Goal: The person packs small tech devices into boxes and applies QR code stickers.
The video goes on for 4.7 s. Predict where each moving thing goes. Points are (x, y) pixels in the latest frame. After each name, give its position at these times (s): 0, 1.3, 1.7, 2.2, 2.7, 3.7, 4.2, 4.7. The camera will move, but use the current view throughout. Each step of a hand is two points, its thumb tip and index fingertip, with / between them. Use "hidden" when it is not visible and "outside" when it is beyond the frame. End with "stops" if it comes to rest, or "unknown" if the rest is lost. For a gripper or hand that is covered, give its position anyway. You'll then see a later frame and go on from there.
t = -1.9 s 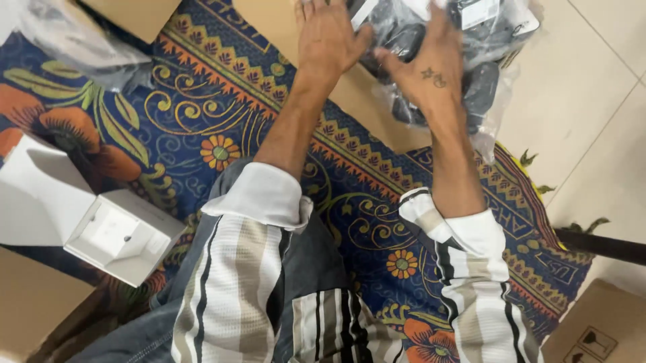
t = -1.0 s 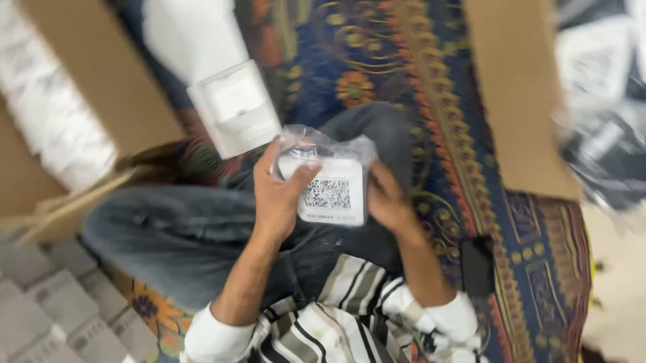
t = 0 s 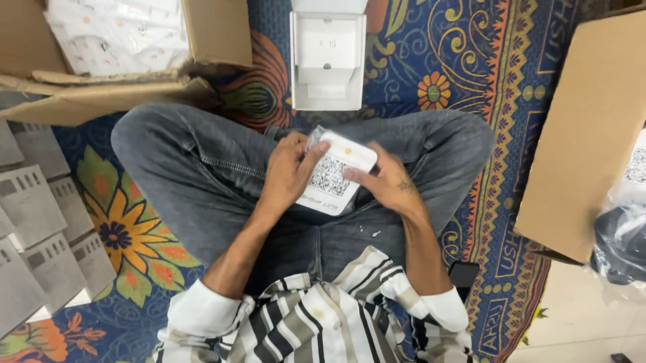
white product box: (327, 61) (327, 61) (323, 33) (339, 22) (339, 22) (330, 50) (324, 50) (336, 65)
plastic-wrapped QR speaker device: (333, 173) (324, 47) (302, 42) (262, 33) (197, 18) hidden hidden hidden
QR code sticker packet: hidden hidden hidden hidden outside (320, 47) (320, 47) (325, 106)
left hand: (324, 141)/(317, 145) (314, 63)/(302, 28) (214, 20)/outside unknown
right hand: (347, 167)/(355, 150) (339, 41)/(341, 19) outside outside outside outside (360, 48)/outside (358, 67)/(367, 17)

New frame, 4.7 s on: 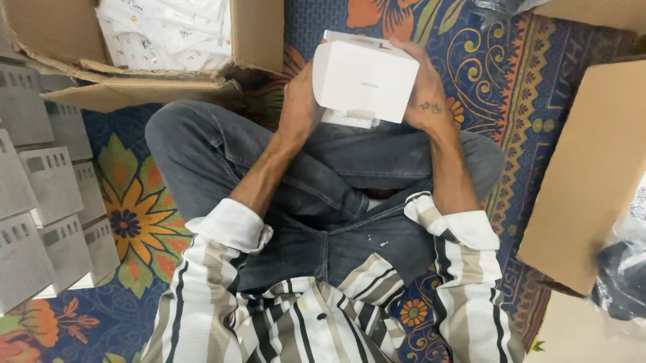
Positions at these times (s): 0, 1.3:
left hand: (328, 84)/(327, 55) (324, 104)/(319, 68)
right hand: (383, 86)/(398, 41) (391, 103)/(390, 67)

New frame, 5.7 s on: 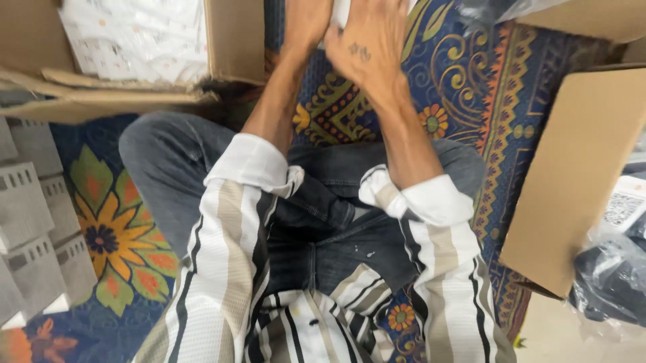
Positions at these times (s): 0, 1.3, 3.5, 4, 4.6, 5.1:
white product box: (341, 15) (351, 37) hidden hidden hidden hidden
right hand: (336, 25)/outside (393, 46)/(397, 29) unknown

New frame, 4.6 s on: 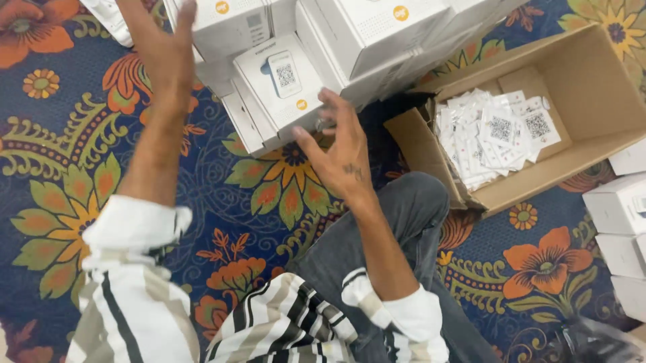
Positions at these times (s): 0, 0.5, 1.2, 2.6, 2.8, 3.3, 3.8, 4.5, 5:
white product box: (240, 22) (244, 51) (571, 300) (510, 269) (505, 263) (534, 287) (521, 276) (512, 271) (512, 271)
left hand: (193, 19)/outside (224, 67)/(182, 46) (548, 311)/(550, 262) (508, 268)/(492, 243) (506, 257)/(494, 245) (490, 264)/(507, 249) (494, 273)/(512, 258) outside outside
right hand: (300, 130)/(327, 90) (271, 107)/(301, 61) (549, 329)/(549, 318) (508, 285)/(497, 286) (498, 290)/(487, 295) (591, 353)/(577, 335) (567, 284)/(586, 279) outside outside

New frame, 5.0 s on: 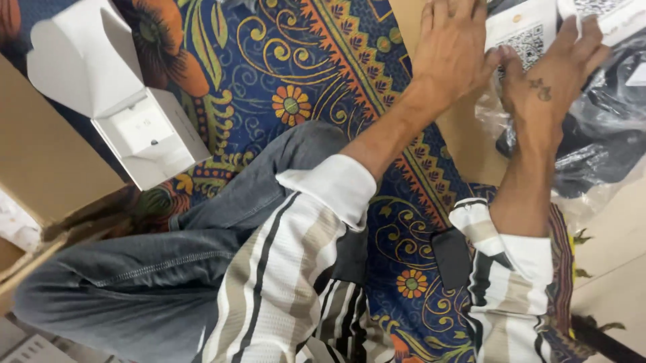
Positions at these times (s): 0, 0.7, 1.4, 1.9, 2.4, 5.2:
white product box: (151, 138) (151, 138) (151, 138) (151, 138) (151, 138) (115, 149)
plastic-wrapped QR speaker device: (522, 42) (549, 63) (275, 145) (66, 181) (106, 167) (105, 152)
left hand: (492, 53)/outside (547, 104)/(536, 33) (252, 183)/(225, 146) (83, 177)/(49, 162) (128, 158)/(95, 141) outside
right hand: (509, 64)/(561, 23) (556, 84)/(595, 45) (326, 139)/(328, 117) (84, 130)/(78, 103) (111, 131)/(106, 120) (78, 127)/(69, 112)

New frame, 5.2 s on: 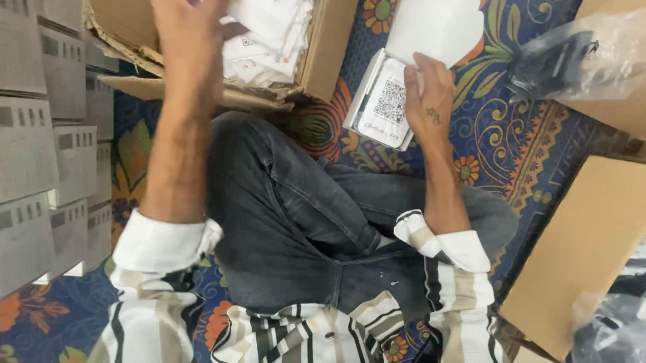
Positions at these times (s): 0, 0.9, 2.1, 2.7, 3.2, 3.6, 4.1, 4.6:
white product box: (384, 101) (409, 127) (403, 117) (403, 117) (401, 106) (408, 113) (405, 119) (402, 128)
QR code sticker packet: (257, 20) (400, 126) (395, 113) (391, 109) (391, 109) (383, 132) (380, 134) (379, 145)
left hand: outside (380, 160)/(381, 126) (370, 136)/(385, 102) (378, 96)/(374, 63) (407, 53)/(407, 3) (382, 89)/(389, 58) (372, 104)/(383, 87) (378, 116)/(387, 82)
right hand: (406, 72)/(414, 57) (410, 139)/(456, 105) (368, 153)/(383, 127) (430, 108)/(448, 91) (452, 78)/(442, 70) (426, 114)/(442, 90) (438, 120)/(438, 109) (419, 144)/(444, 105)

